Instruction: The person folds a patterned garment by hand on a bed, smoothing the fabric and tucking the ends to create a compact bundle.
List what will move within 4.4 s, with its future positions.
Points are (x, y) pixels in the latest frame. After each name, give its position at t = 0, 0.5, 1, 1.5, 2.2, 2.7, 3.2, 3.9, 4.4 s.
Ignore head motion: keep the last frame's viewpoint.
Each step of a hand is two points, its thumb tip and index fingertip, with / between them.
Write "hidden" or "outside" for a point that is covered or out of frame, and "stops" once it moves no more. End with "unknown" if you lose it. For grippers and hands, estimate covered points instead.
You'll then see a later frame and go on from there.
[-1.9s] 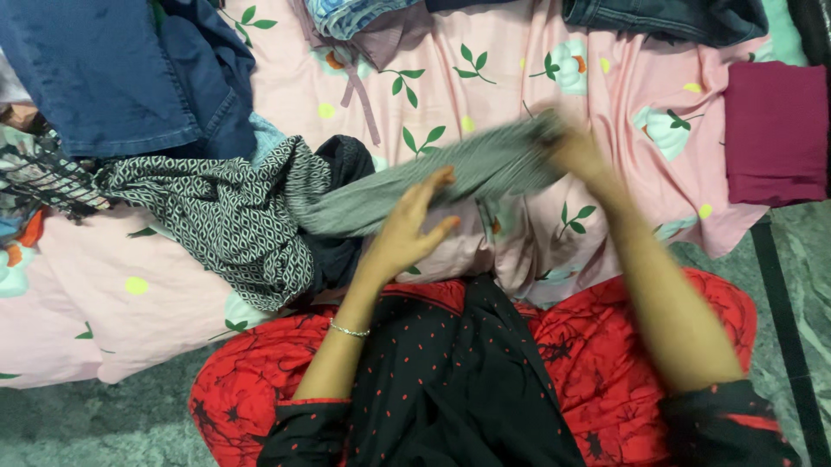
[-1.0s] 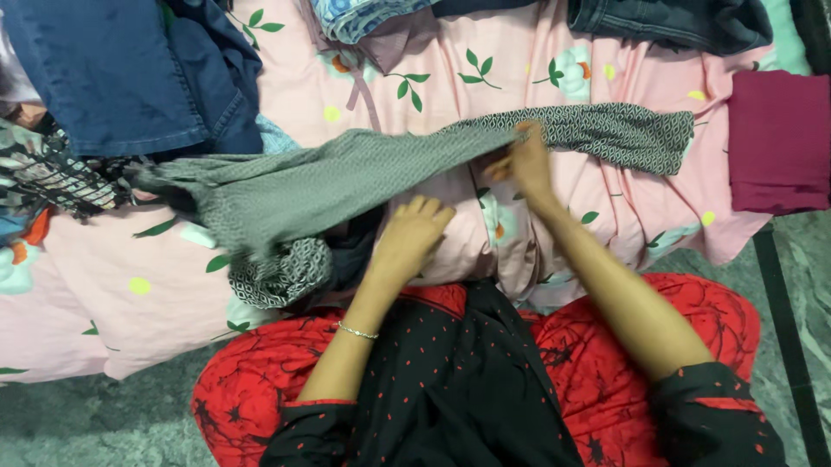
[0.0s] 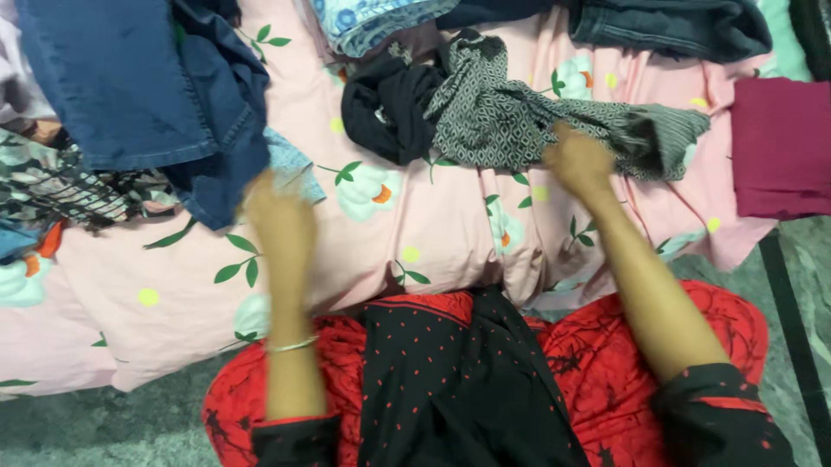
black-and-white patterned garment with dark sleeves: (506, 123) (515, 125) (502, 143) (486, 170) (487, 173) (486, 186) (482, 170) (478, 177) (467, 194)
left hand: (301, 198)/(285, 179) (402, 205)/(403, 171) (391, 181)/(382, 159) (247, 170)/(228, 151) (436, 198)/(433, 190) (424, 208)/(414, 191) (425, 200)/(414, 195) (407, 209)/(395, 193) (390, 198)/(392, 189)
right hand: (551, 148)/(558, 122) (481, 185)/(477, 176) (489, 229)/(488, 219) (525, 214)/(528, 211) (464, 263)/(450, 256) (475, 294)/(465, 293) (467, 215)/(456, 206) (448, 218)/(451, 204) (484, 171)/(478, 154)

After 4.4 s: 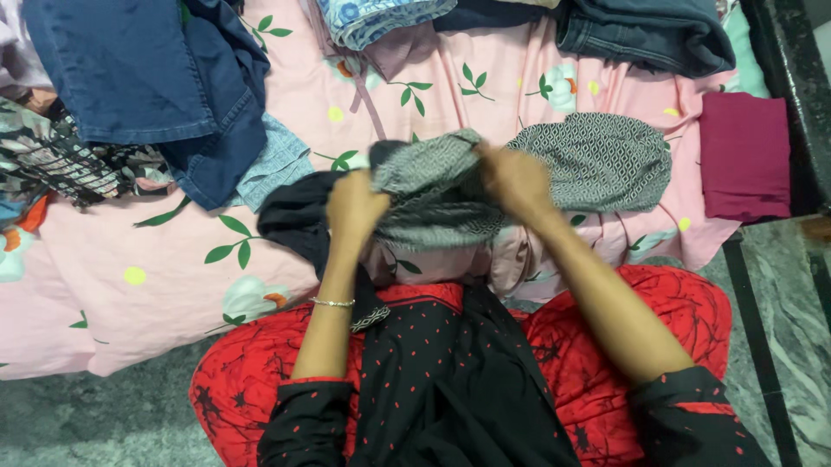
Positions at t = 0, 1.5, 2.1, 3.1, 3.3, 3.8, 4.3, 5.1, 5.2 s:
black-and-white patterned garment with dark sleeves: (467, 188) (523, 183) (518, 191) (467, 186) (463, 179) (467, 169) (464, 177) stops
left hand: (392, 189)/(393, 182) (508, 252)/(509, 219) (488, 230)/(494, 220) (319, 186)/(284, 164) (444, 219)/(424, 174) (422, 189)/(420, 178) (302, 149)/(302, 141) (424, 226)/(420, 224) (421, 220)/(422, 221)
right hand: (484, 166)/(479, 149) (496, 209)/(490, 194) (476, 225)/(471, 211) (524, 181)/(514, 170) (505, 174)/(494, 162) (453, 210)/(438, 187) (503, 204)/(467, 187) (451, 234)/(454, 224) (449, 227)/(455, 211)

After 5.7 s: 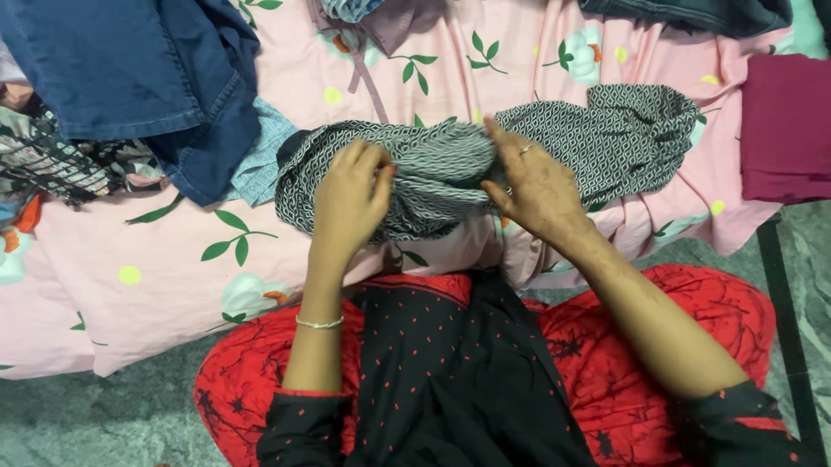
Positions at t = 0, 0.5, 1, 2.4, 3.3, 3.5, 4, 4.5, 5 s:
black-and-white patterned garment with dark sleeves: (474, 162) (478, 158) (470, 166) (468, 168) (472, 171) (478, 172) (474, 138) (409, 170) (402, 165)
left hand: (402, 176)/(397, 172) (399, 180)/(391, 175) (426, 208)/(432, 199) (440, 196)/(431, 188) (331, 162)/(311, 153) (341, 178)/(328, 174) (197, 133)/(191, 131) (326, 171)/(318, 159) (454, 199)/(442, 189)
right hand: (485, 191)/(490, 127) (461, 213)/(439, 204) (453, 244)/(443, 180) (505, 194)/(494, 187) (484, 187)/(486, 170) (507, 159)/(510, 145) (649, 77)/(646, 85) (503, 136)/(497, 124) (476, 171)/(478, 157)

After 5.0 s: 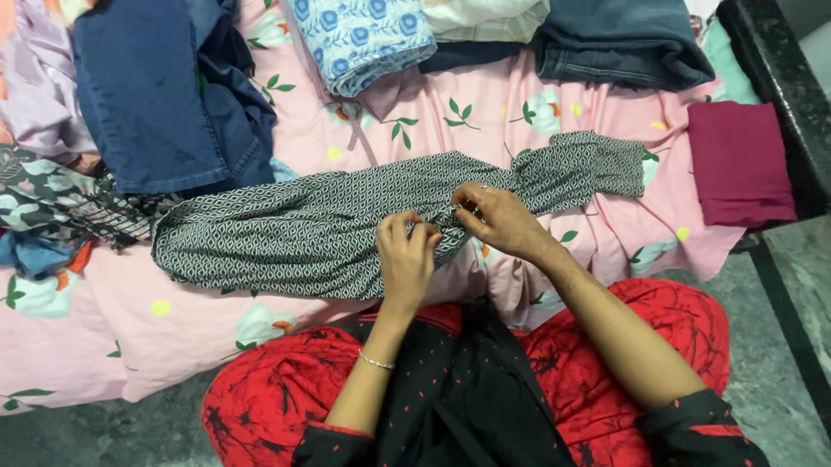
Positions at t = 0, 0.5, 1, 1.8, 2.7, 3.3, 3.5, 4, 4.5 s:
left hand: (442, 236)/(431, 228) (427, 241)/(418, 236) (433, 258)/(433, 234) (451, 279)/(456, 225) (412, 270)/(417, 223) (406, 278)/(413, 220) (383, 270)/(391, 232) (296, 247)/(290, 213) (421, 267)/(424, 213)
right hand: (460, 212)/(462, 200) (482, 225)/(463, 212) (465, 270)/(462, 268) (460, 264)/(464, 258) (492, 256)/(484, 236) (477, 274)/(465, 264) (484, 255)/(472, 246) (503, 191)/(506, 172) (452, 268)/(417, 239)

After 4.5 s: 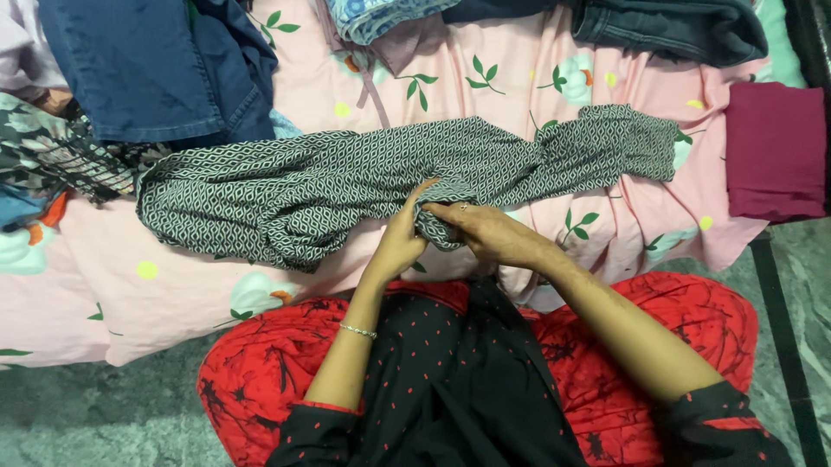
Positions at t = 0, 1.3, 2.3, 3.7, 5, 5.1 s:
black-and-white patterned garment with dark sleeves: (403, 176) (400, 178) (402, 179) (418, 174) (493, 159) (492, 159)
left hand: (428, 237)/(436, 179) (413, 218)/(421, 197) (384, 209)/(390, 203) (384, 216)/(393, 183) (340, 195)/(338, 186) (361, 199)/(369, 194)
right hand: (462, 240)/(427, 207) (462, 251)/(442, 231) (514, 178)/(504, 173) (716, 119)/(790, 87) (537, 186)/(517, 134) (516, 182)/(494, 139)

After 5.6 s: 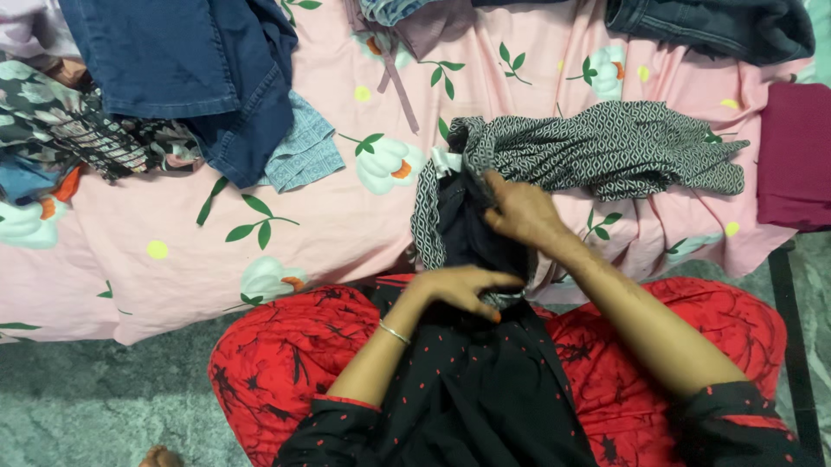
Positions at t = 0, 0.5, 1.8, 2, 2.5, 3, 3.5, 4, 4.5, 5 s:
black-and-white patterned garment with dark sleeves: (545, 162) (548, 168) (501, 166) (501, 166) (509, 174) (511, 169) (518, 170) stops
left hand: (495, 319)/(521, 284) (444, 200)/(430, 208) (308, 170)/(302, 157) (320, 175)/(301, 149) (312, 188)/(314, 150) (295, 176)/(290, 148) (357, 206)/(368, 204) (350, 192)/(361, 176) (346, 217)/(367, 208) (339, 212)/(353, 205)
right hand: (487, 215)/(489, 175) (588, 170)/(597, 157) (579, 146)/(572, 119) (595, 136)/(587, 104) (602, 133)/(589, 111) (619, 124)/(619, 98) (590, 141)/(575, 141) (600, 152)/(570, 145) (601, 152)/(571, 138) (597, 154)/(567, 133)

